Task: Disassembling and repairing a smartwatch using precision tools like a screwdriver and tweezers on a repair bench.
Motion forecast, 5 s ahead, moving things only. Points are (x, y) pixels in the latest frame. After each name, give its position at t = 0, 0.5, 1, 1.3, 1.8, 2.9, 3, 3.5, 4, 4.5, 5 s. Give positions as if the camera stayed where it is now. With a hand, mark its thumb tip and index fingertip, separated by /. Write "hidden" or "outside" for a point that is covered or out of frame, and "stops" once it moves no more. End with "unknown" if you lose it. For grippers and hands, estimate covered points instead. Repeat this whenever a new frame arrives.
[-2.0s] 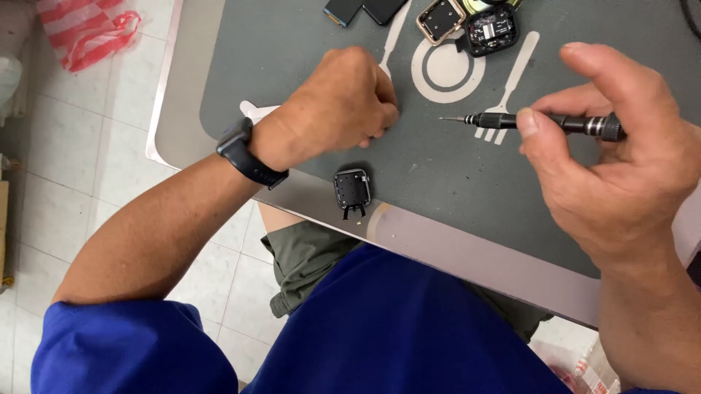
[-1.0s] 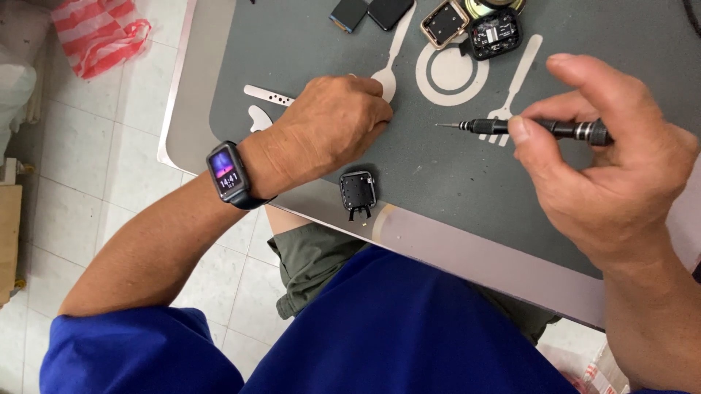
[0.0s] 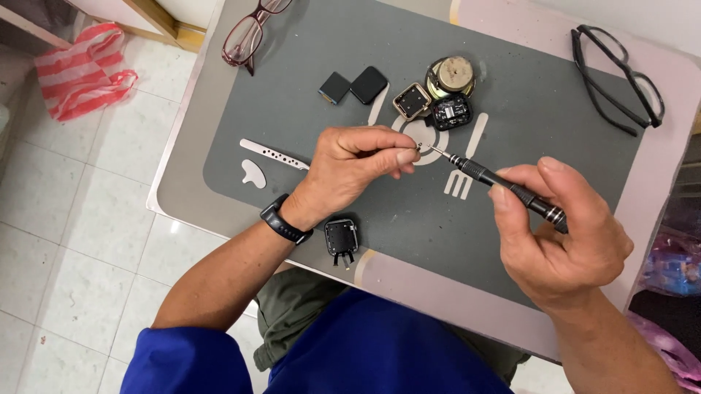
black precision screwdriver: (499, 184) (492, 186) (479, 194) (470, 190) (473, 189) (459, 184) (456, 184) (451, 190) (449, 192) (448, 190) (468, 169)
tiny metal watch part: (418, 147) (420, 149) (420, 147) (417, 145) (413, 147) (396, 179) (396, 181) (396, 179) (394, 179) (396, 178) (389, 141)
left hand: (410, 157)/(415, 149) (412, 159)/(418, 154) (412, 158)/(418, 152) (408, 155)/(415, 151) (406, 157)/(412, 158) (376, 173)/(383, 179) (382, 182)/(387, 182) (375, 178)/(389, 180) (371, 179)/(389, 181) (377, 181)/(390, 180) (384, 145)/(390, 150)
right hand: (505, 184)/(548, 167) (497, 191)/(540, 175) (477, 207)/(509, 190) (479, 197)/(494, 190) (484, 196)/(508, 186) (469, 175)/(481, 142) (462, 177)/(473, 142) (456, 180)/(467, 153) (451, 181)/(461, 158) (448, 182)/(452, 159) (481, 169)/(494, 143)

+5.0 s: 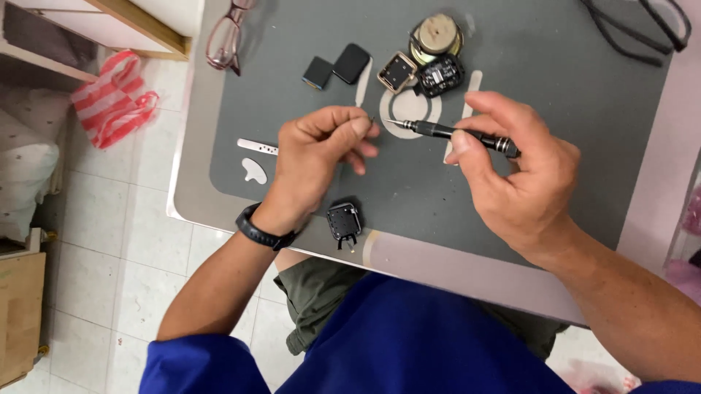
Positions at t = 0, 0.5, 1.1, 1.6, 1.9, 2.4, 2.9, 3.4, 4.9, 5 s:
black precision screwdriver: (451, 134) (443, 144) (445, 144) (445, 145) (446, 144) (445, 144) (444, 146) (446, 148) (435, 151) (446, 141)
tiny metal watch part: (371, 118) (374, 122) (376, 122) (376, 122) (376, 122) (376, 122) (376, 123) (377, 128) (370, 145) (370, 146)
left hand: (365, 122)/(374, 127) (367, 127)/(375, 125) (368, 130)/(377, 126) (370, 129)/(378, 127) (370, 129)/(379, 127) (369, 129)/(378, 127) (369, 129)/(377, 127) (370, 138)/(378, 127) (368, 152)/(366, 158) (368, 154)/(366, 161)
right hand: (467, 131)/(474, 101) (457, 142)/(468, 118) (458, 142)/(469, 116) (458, 145)/(470, 117) (457, 143)/(471, 119) (456, 146)/(470, 118) (456, 146)/(470, 120) (456, 145)/(472, 113) (436, 154)/(429, 143) (447, 149)/(442, 137)

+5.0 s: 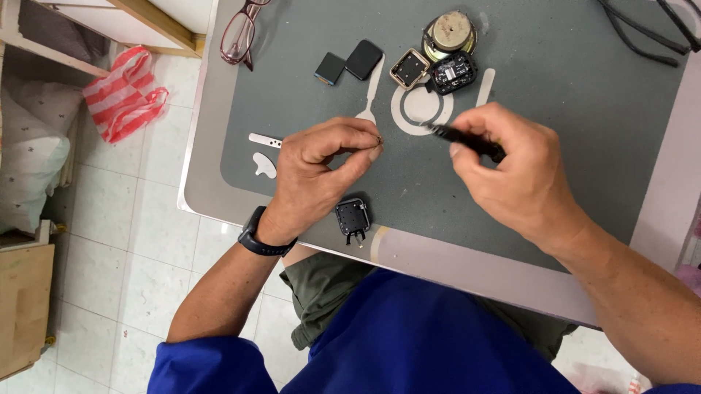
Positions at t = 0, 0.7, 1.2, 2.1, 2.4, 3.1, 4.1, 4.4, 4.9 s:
black precision screwdriver: (457, 137) (448, 154) (451, 148) (451, 148) (456, 141) (458, 137) (461, 135) (469, 130) (472, 128)
tiny metal watch part: (381, 140) (410, 156) (413, 157) (415, 157) (416, 152) (417, 150) (415, 155) (418, 151) (421, 147)
left hand: (378, 148)/(376, 155) (402, 164)/(379, 174) (382, 160)/(393, 182) (410, 164)/(412, 158) (412, 160)/(414, 153) (410, 157)/(410, 150) (415, 167)/(421, 155) (415, 164)/(424, 146) (417, 161)/(426, 144)
right hand: (457, 145)/(452, 133) (418, 161)/(415, 149) (422, 158)/(423, 168) (426, 154)/(426, 170) (427, 148)/(423, 165) (426, 152)/(422, 167) (426, 155)/(425, 169) (430, 150)/(428, 164) (433, 146)/(433, 167)

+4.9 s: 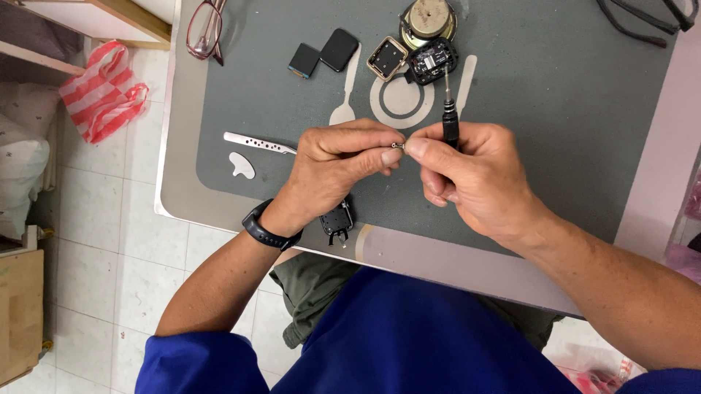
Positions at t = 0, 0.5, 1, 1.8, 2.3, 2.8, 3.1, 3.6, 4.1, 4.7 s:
black precision screwdriver: (450, 123) (454, 122) (454, 118) (457, 119) (457, 116) (462, 115) (460, 114) (440, 121) (437, 123) (433, 158)
tiny metal watch part: (398, 144) (399, 137) (402, 137) (403, 138) (402, 142) (405, 142) (400, 139) (396, 141) (393, 144) (368, 154)
left hand: (394, 159)/(403, 141) (390, 151)/(395, 137) (396, 151)/(401, 141) (401, 152)/(403, 144) (400, 155)/(399, 142) (403, 158)/(404, 145) (396, 155)/(396, 143) (390, 149)/(388, 146) (392, 151)/(394, 142) (362, 156)/(352, 161)
right hand: (411, 142)/(412, 165) (409, 143)/(407, 144) (409, 143)/(406, 139) (411, 144)/(410, 150) (409, 140)/(408, 143) (412, 141)/(408, 149) (413, 137)/(408, 146) (402, 141)/(405, 159) (404, 143)/(408, 163) (422, 166)/(411, 146)

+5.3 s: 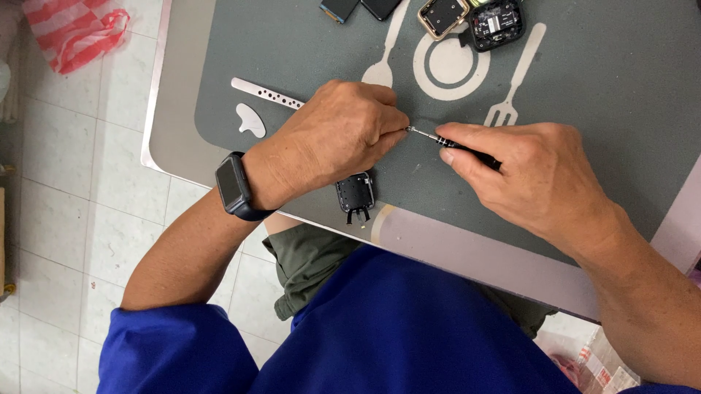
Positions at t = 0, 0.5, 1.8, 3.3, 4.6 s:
black precision screwdriver: (463, 151) (462, 150) (456, 153) (473, 114) (461, 183)
left hand: (406, 130)/(377, 139) (403, 128)/(372, 140) (404, 127)/(373, 142) (419, 136)/(414, 139) (408, 134)/(377, 148)
right hand: (449, 150)/(442, 130) (448, 148)/(443, 129) (447, 143)/(437, 130) (430, 129)/(426, 146) (460, 191)/(490, 201)

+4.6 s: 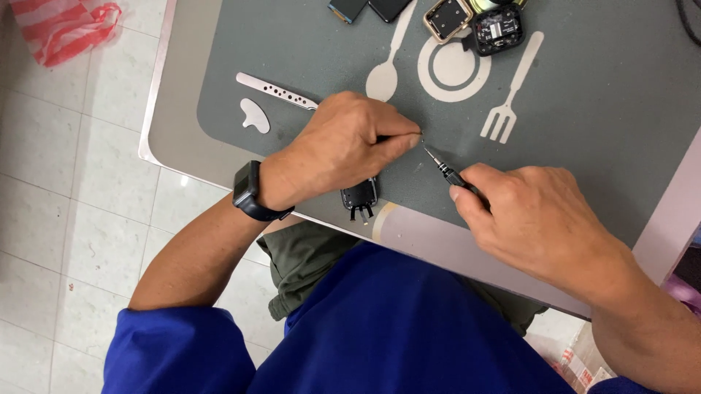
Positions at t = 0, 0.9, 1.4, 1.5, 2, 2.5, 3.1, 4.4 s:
black precision screwdriver: (461, 184) (482, 170) (482, 169) (482, 169) (477, 173) (484, 178) (489, 172) (484, 169)
tiny metal watch part: (422, 136) (396, 135) (381, 135) (378, 135) (403, 137) (434, 140) (436, 123) (432, 129)
left hand: (413, 134)/(382, 147) (388, 132)/(365, 151) (372, 128)/(346, 145) (373, 128)/(345, 145) (419, 129)/(423, 119) (433, 130)/(436, 141) (433, 111)/(444, 130) (435, 119)/(427, 144)
right hand: (460, 191)/(489, 202) (485, 176)/(512, 196) (485, 176)/(509, 194) (485, 176)/(508, 195) (480, 180)/(485, 182) (480, 184)/(483, 186) (487, 175)/(487, 173) (474, 169)/(475, 162)

